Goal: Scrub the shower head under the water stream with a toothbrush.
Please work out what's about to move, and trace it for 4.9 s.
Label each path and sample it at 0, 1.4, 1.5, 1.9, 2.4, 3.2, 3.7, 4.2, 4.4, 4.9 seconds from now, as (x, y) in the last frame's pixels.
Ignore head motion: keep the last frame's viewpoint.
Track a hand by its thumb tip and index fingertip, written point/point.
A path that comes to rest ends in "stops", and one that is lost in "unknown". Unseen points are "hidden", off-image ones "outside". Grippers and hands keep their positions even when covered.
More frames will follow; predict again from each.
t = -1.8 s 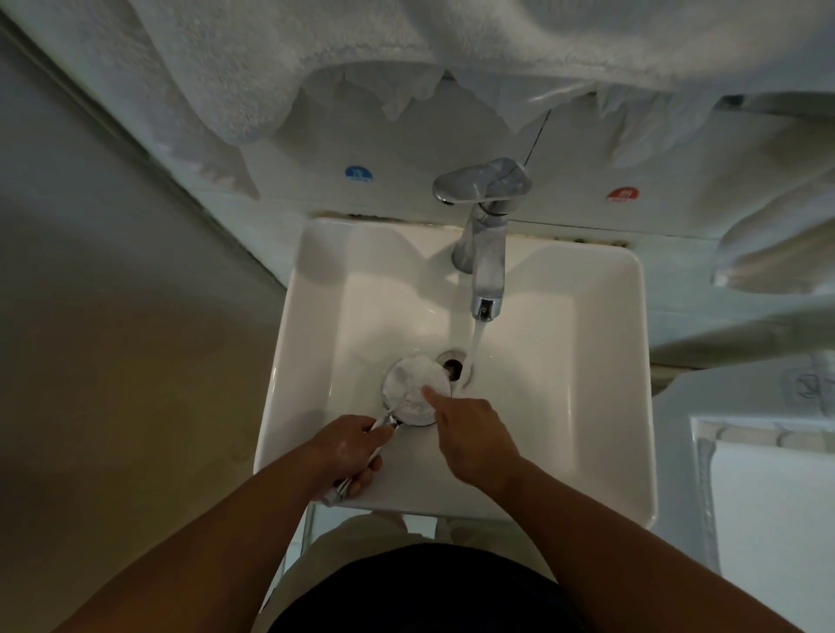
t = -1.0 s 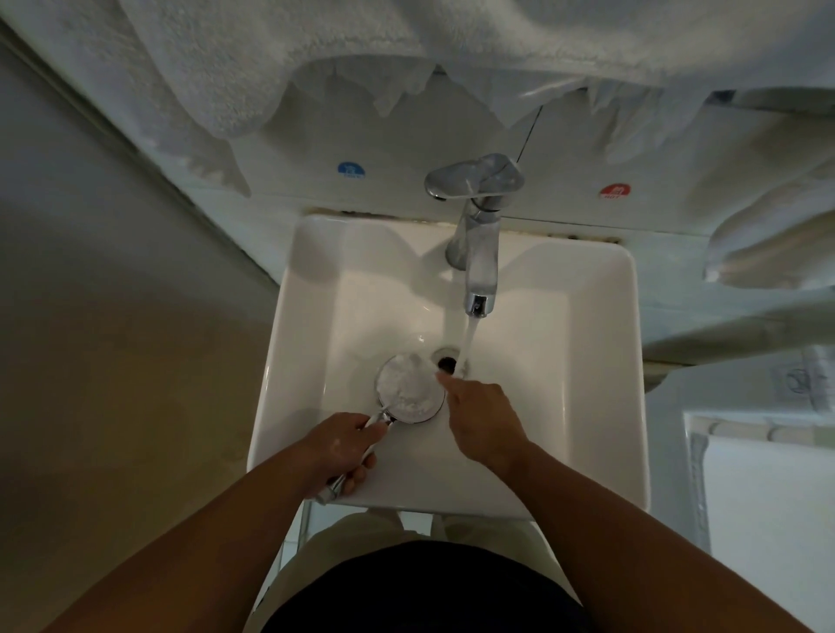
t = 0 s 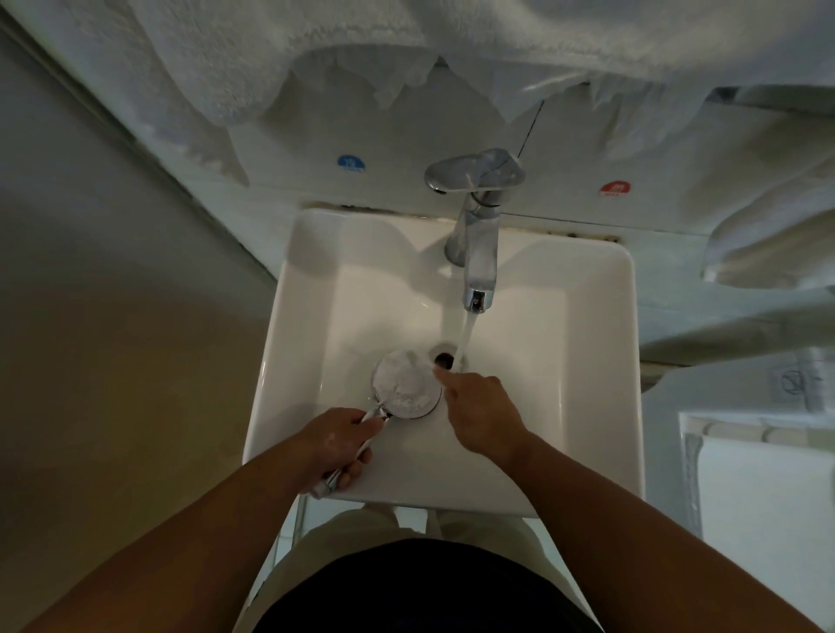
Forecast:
chrome handheld shower head: (399, 392) (383, 379) stops
white toothbrush: (429, 365) (436, 374) (425, 392) (438, 378) (430, 383) (434, 386) (434, 380) (438, 375) (423, 387) (405, 400)
left hand: (381, 416)/(379, 439) (370, 404)/(370, 431) stops
right hand: (450, 387)/(433, 365) (457, 394)/(443, 372) (448, 409)/(432, 386) (459, 394)/(444, 373) (451, 400)/(437, 376) (458, 403)/(443, 379) (457, 394)/(442, 369) (460, 391)/(445, 366) (448, 402)/(430, 379) (432, 416)/(413, 393)

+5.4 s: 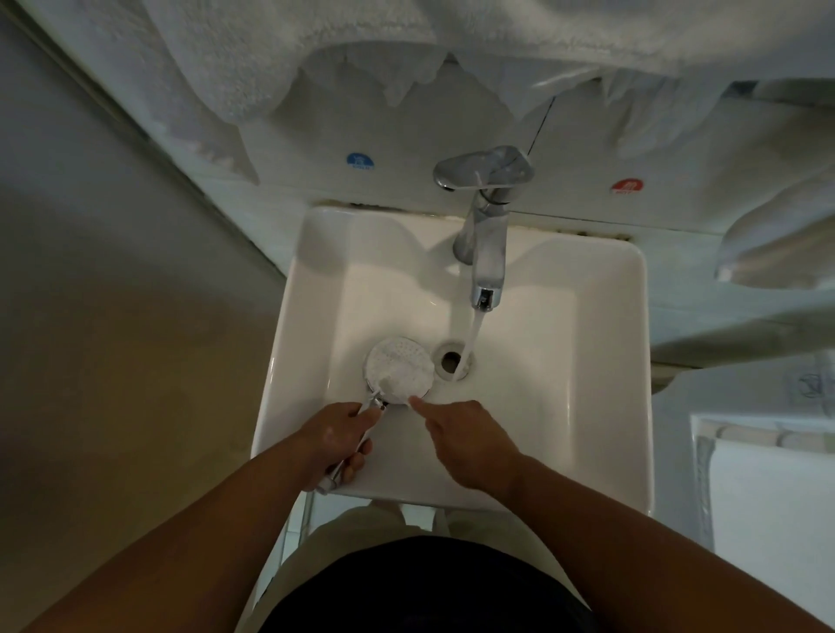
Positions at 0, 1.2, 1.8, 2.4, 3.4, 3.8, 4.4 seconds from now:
chrome handheld shower head: (393, 378) (397, 383) (397, 384) (396, 381) (405, 380) (417, 386) (440, 389)
white toothbrush: (404, 397) (429, 367) (426, 397) (399, 412) (454, 395) (453, 409) (481, 399)
left hand: (379, 402)/(380, 427) (383, 405)/(382, 431) (382, 408)/(381, 434) (384, 410)/(389, 430) (398, 412)/(402, 430) (408, 421)/(408, 436) (423, 421)/(422, 438)
right hand: (432, 418)/(413, 392) (455, 387)/(436, 358) (449, 410)/(430, 389) (425, 430)/(406, 404) (475, 424)/(457, 391) (483, 431)/(462, 401) (509, 416)/(492, 391)

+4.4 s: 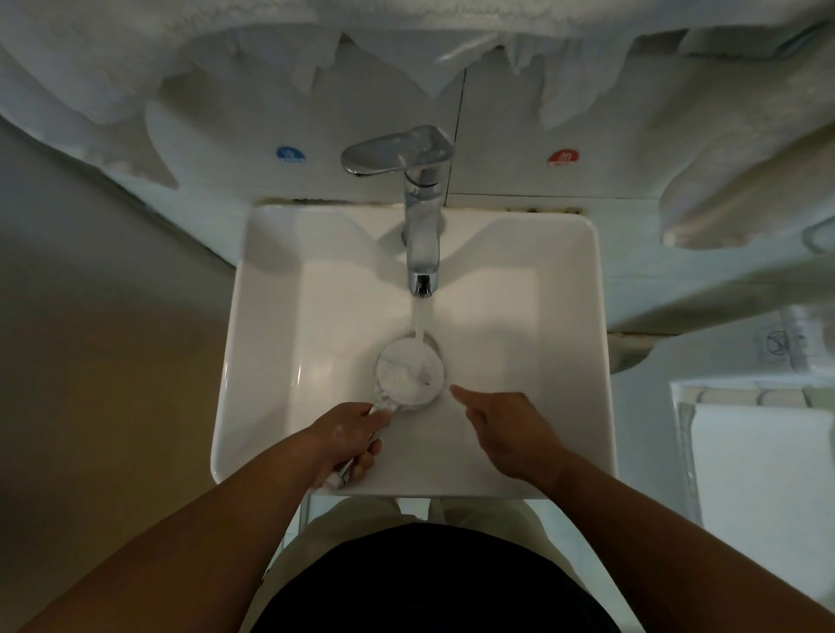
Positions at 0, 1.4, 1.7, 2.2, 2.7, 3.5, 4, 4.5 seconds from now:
white toothbrush: (444, 386) (438, 348) (432, 351) (429, 348) (423, 352) (410, 353) (410, 359) (410, 373)
right hand: (471, 401)/(455, 378) (460, 375)/(444, 346) (454, 376)/(434, 349) (450, 373)/(432, 347) (444, 373)/(425, 348) (432, 378)/(415, 363) (435, 382)/(413, 359) (436, 393)/(418, 368)

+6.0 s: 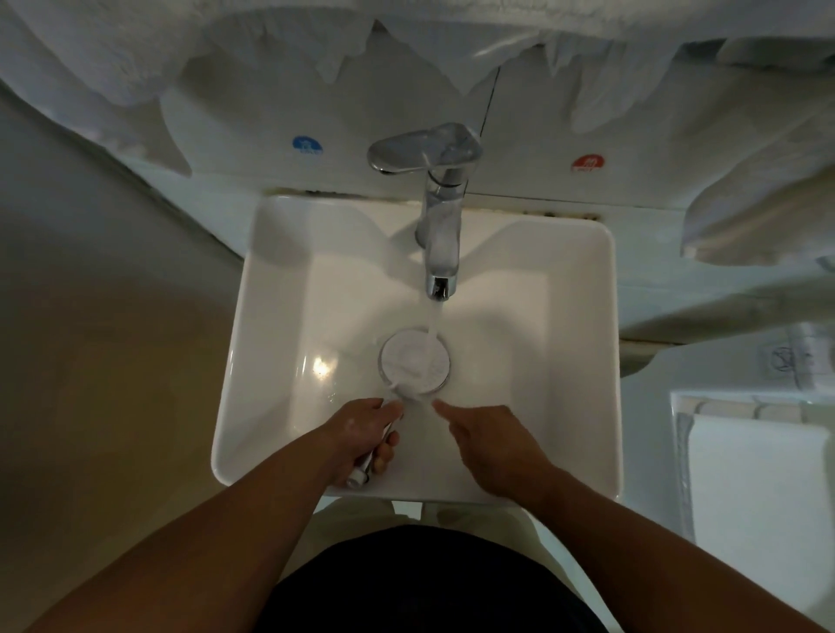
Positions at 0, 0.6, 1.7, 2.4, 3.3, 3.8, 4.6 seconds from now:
white toothbrush: (425, 401) (469, 373) (440, 387) (445, 346) (415, 359) (422, 329) (411, 337)
left hand: (402, 405)/(407, 421) (414, 402)/(415, 420) (407, 407)/(411, 423) (406, 406)/(408, 424) (382, 380)/(372, 389) (382, 376)/(366, 384) (385, 381)/(371, 395)
right hand: (456, 417)/(437, 392) (492, 395)/(475, 366) (468, 402)/(450, 378) (461, 376)/(445, 348) (449, 360)/(425, 350) (454, 345)/(431, 333) (447, 353)/(427, 339)

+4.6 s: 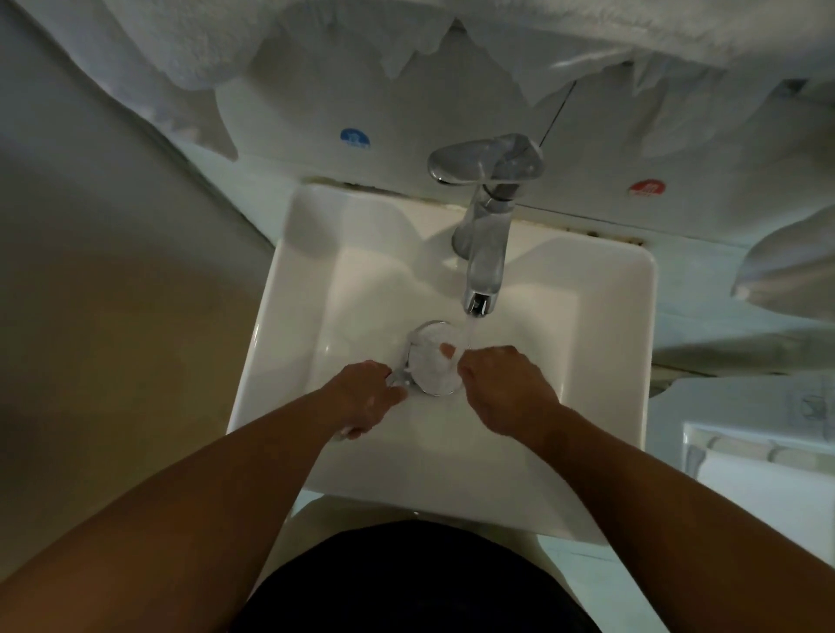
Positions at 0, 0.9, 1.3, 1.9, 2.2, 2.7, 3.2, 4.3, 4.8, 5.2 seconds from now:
white toothbrush: (434, 345) (475, 383) (454, 400) (479, 381) (476, 371) (440, 375) (408, 384) (446, 366) (437, 355) (447, 373)
left hand: (402, 385)/(386, 398) (418, 404)/(418, 411) (422, 407)/(423, 416) (419, 411)/(421, 420) (417, 416)/(417, 426) (417, 415)/(415, 427) (415, 415)/(416, 426) (415, 410)/(413, 419) stops
right hand: (469, 366)/(450, 348) (500, 400)/(482, 373) (485, 423)/(466, 391) (504, 399)/(486, 373) (500, 394)/(485, 365) (463, 399)/(443, 367) (447, 408)/(422, 379) (468, 380)/(449, 362) (470, 382)/(448, 360) (472, 394)/(456, 370)

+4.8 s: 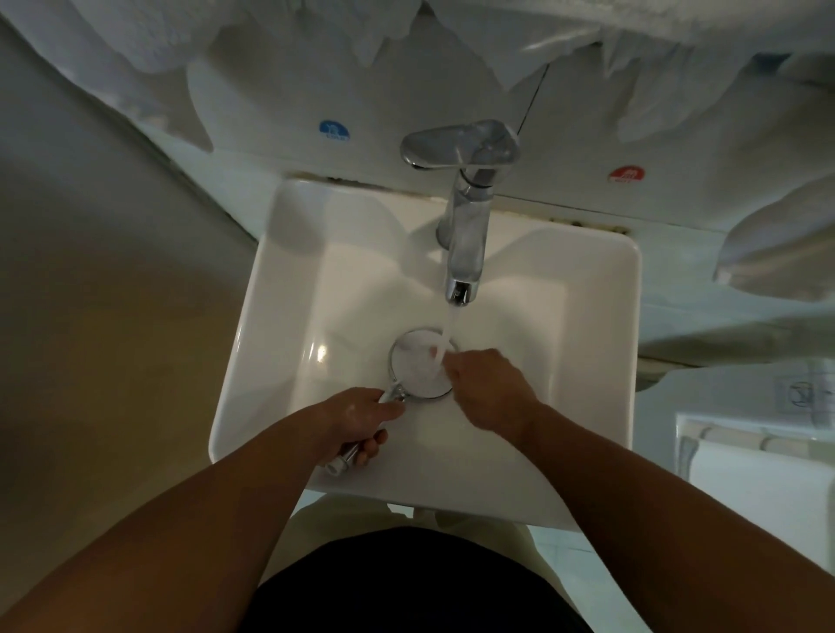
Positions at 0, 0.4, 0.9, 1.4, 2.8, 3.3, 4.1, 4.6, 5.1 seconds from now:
chrome handheld shower head: (416, 371) (416, 372) (418, 372) (418, 372) (416, 370) (416, 372) (416, 372) (413, 370) (391, 321)
white toothbrush: (425, 348) (435, 366) (452, 368) (463, 382) (408, 381) (437, 351) (442, 403) (461, 392) (470, 345)
left hand: (403, 403)/(402, 412) (403, 403)/(401, 414) (404, 404)/(401, 414) (405, 404)/(403, 415) (406, 407)/(405, 415) (405, 406)/(403, 417) (405, 405)/(401, 419) (402, 405)/(400, 418) (400, 365)/(403, 376)
right hand: (459, 374)/(437, 354) (461, 386)/(445, 363) (477, 392)/(460, 362) (488, 403)/(472, 378) (436, 391)/(419, 374) (460, 375)/(444, 349) (475, 421)/(455, 397) (459, 392)/(449, 390) (461, 338)/(460, 363)

